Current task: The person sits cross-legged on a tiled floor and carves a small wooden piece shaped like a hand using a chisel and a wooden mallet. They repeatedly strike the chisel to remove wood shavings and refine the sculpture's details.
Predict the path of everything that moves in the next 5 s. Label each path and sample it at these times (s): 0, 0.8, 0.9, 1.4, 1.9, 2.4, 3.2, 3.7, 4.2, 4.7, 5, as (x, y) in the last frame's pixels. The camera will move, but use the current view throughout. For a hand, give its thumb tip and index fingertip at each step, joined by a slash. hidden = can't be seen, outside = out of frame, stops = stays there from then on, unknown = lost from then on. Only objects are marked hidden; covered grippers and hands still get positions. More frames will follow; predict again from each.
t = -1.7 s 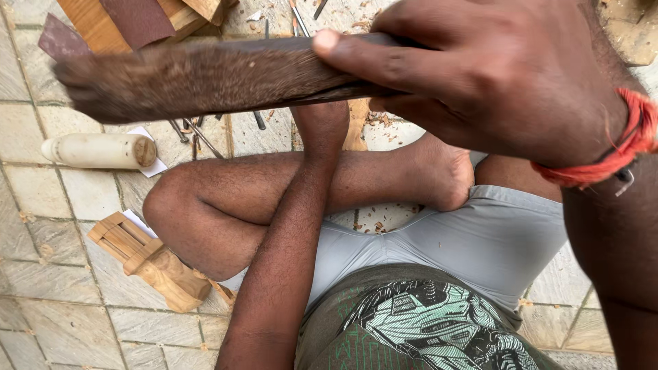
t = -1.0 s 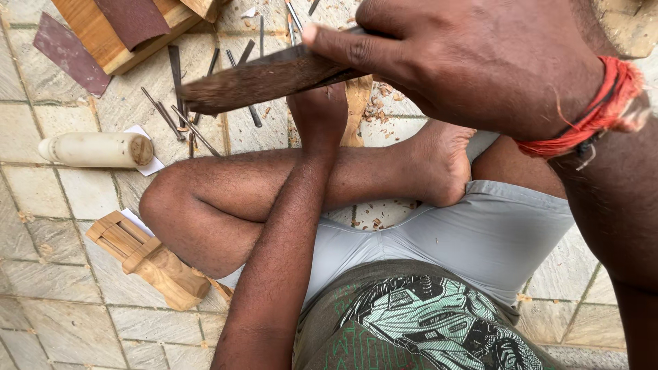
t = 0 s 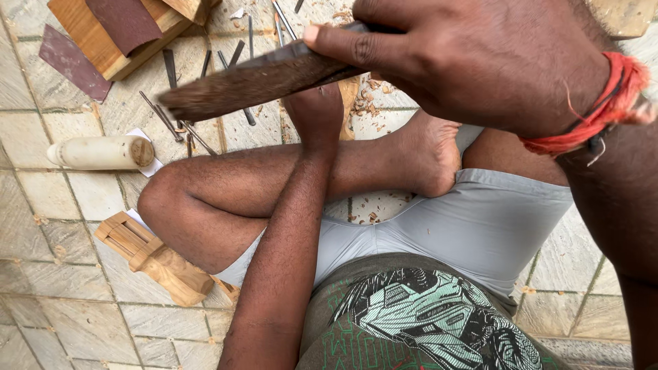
dark wooden mallet stick: (288, 72) (315, 65) (302, 69) (311, 51) (312, 57) (318, 56) (325, 41) (310, 30) (349, 2) (317, 14) (328, 4)
left hand: (326, 68)/(312, 58) (329, 65)/(318, 57) (322, 63)/(311, 55) (321, 68)/(309, 64) (330, 52)/(315, 44) (329, 52)/(311, 43) (324, 52)/(313, 47) (321, 49)/(312, 48) (307, 51)/(301, 57) (317, 48)/(311, 45) (318, 43)/(309, 39)
right hand: (376, 60)/(326, 35) (395, 63)/(345, 29) (401, 75)/(354, 33) (411, 70)/(370, 13) (401, 63)/(350, 28) (418, 55)/(345, 21) (411, 46)/(349, 8) (421, 37)/outside (441, 62)/outside (409, 34)/outside (412, 25)/outside

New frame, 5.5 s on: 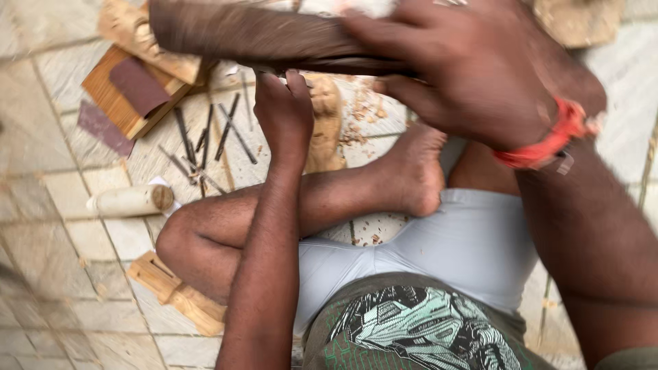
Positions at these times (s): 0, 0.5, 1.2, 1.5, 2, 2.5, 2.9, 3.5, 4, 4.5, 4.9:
dark wooden mallet stick: (303, 41) outside outside (227, 7) (271, 13) (268, 15) outside outside outside outside (263, 65)
flat steel chisel: (269, 70) (265, 93) (269, 83) hidden hidden hidden (251, 82) (291, 78) (299, 82) (298, 88) (278, 82)
left hand: (287, 70)/(280, 70) (281, 82)/(278, 80) (283, 78)/(282, 73) (299, 84)/(295, 87) (307, 84)/(299, 83) (303, 74)/(295, 73) (287, 66)/(283, 68) (311, 75)/(306, 68) (314, 77)/(312, 66) (311, 78)/(309, 61) (319, 79)/(310, 51)
right hand: (379, 85)/(359, 15) (420, 36)/outside (393, 49)/outside (361, 67)/outside (331, 52)/outside (342, 59)/outside (381, 52)/outside outside (439, 2)/outside (403, 52)/outside (363, 98)/(357, 41)

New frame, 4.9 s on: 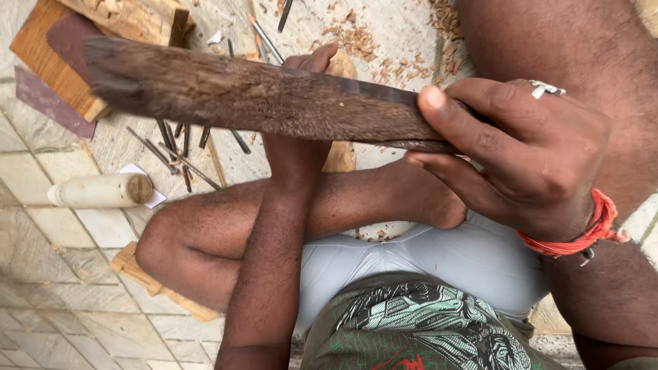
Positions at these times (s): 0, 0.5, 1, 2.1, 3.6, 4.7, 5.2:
dark wooden mallet stick: (283, 101) (512, 46) (509, 50) (281, 96) (272, 102) (434, 21) outside
flat steel chisel: (285, 87) (255, 76) (276, 80) hidden hidden (257, 46) (253, 114)
left hand: (333, 85)/(327, 52) (293, 66)/(287, 63) (305, 68)/(299, 68) (308, 78)/(300, 82) (306, 80)/(300, 84) (284, 50)/(280, 43) (254, 110)/(255, 94)
right hand: (404, 150)/(413, 91) (495, 75)/(531, 8) (495, 65)/(502, 38) (397, 154)/(363, 82) (395, 156)/(370, 76) (440, 92)/(467, 32) (413, 53)/(442, 9)

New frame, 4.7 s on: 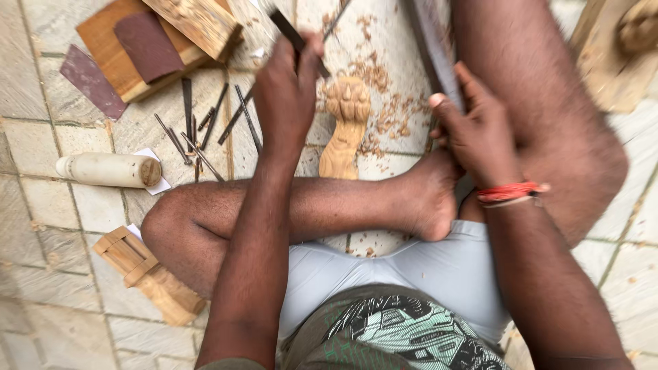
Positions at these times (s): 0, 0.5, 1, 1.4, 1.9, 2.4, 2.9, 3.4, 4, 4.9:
dark wooden mallet stick: (434, 49) (409, 22) (411, 32) (412, 37) (440, 33) (482, 29) (439, 43) (442, 48) (447, 67) (391, 66)
flat steel chisel: (298, 41) (274, 99) (268, 80) (303, 54) (329, 64) (333, 74) hidden hidden (267, 72) hidden
left hand: (319, 48)/(315, 45) (281, 93)/(283, 83) (286, 80)/(276, 64) (317, 60)/(309, 33) (331, 55)/(331, 52) (336, 62)/(336, 60) (335, 70)/(336, 58) (334, 70)/(333, 51) (291, 73)/(288, 67) (340, 73)/(327, 60)
right hand: (433, 101)/(455, 64) (412, 78)/(437, 51) (405, 95)/(440, 45) (409, 89)/(423, 54) (418, 54)/(426, 20) (472, 53)/(491, 45) (425, 72)/(420, 36) (422, 79)/(425, 27) (433, 93)/(451, 42) (412, 108)/(425, 51)

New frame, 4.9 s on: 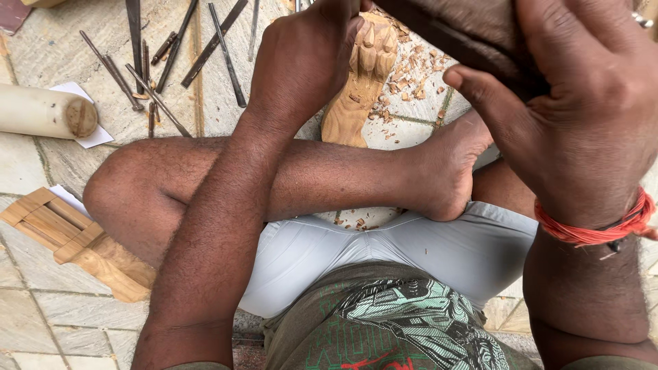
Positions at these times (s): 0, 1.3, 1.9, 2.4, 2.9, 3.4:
dark wooden mallet stick: (463, 31) (465, 17) (468, 23) (467, 27) (465, 22) (462, 23)
thin dark chisel: (177, 43) (177, 43) (177, 43) (172, 50) (169, 55) (211, 37)
left hand: (357, 22)/(344, 1) (274, 76)/(262, 87) (239, 61)/(211, 65) (211, 18)/(217, 8) (174, 61)/(167, 63) (229, 66)/(223, 67)
right hand: (474, 94)/(526, 20) (443, 68)/(473, 6) (444, 66)/(466, 8) (459, 51)/(464, 20) (458, 44)/(455, 24) (452, 54)/(461, 12)

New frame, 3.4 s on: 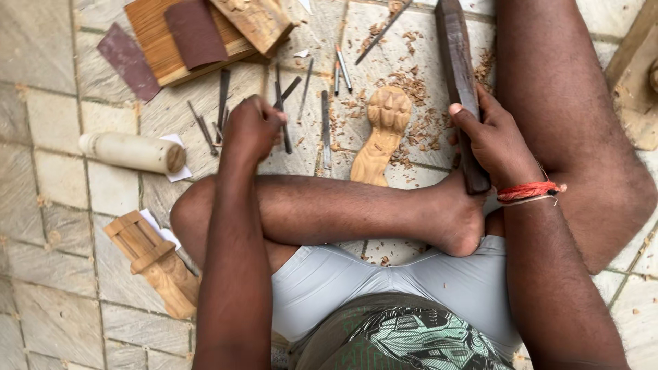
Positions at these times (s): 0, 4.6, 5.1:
dark wooden mallet stick: (461, 90) hidden (517, 128)
thin dark chisel: (278, 95) (392, 80) (362, 108)
left hand: (284, 118)/(279, 120) (388, 78)/(382, 80) (357, 130)/(338, 120)
right hand: (452, 112)/(461, 83) (497, 94)/(507, 49) (513, 133)/(506, 107)

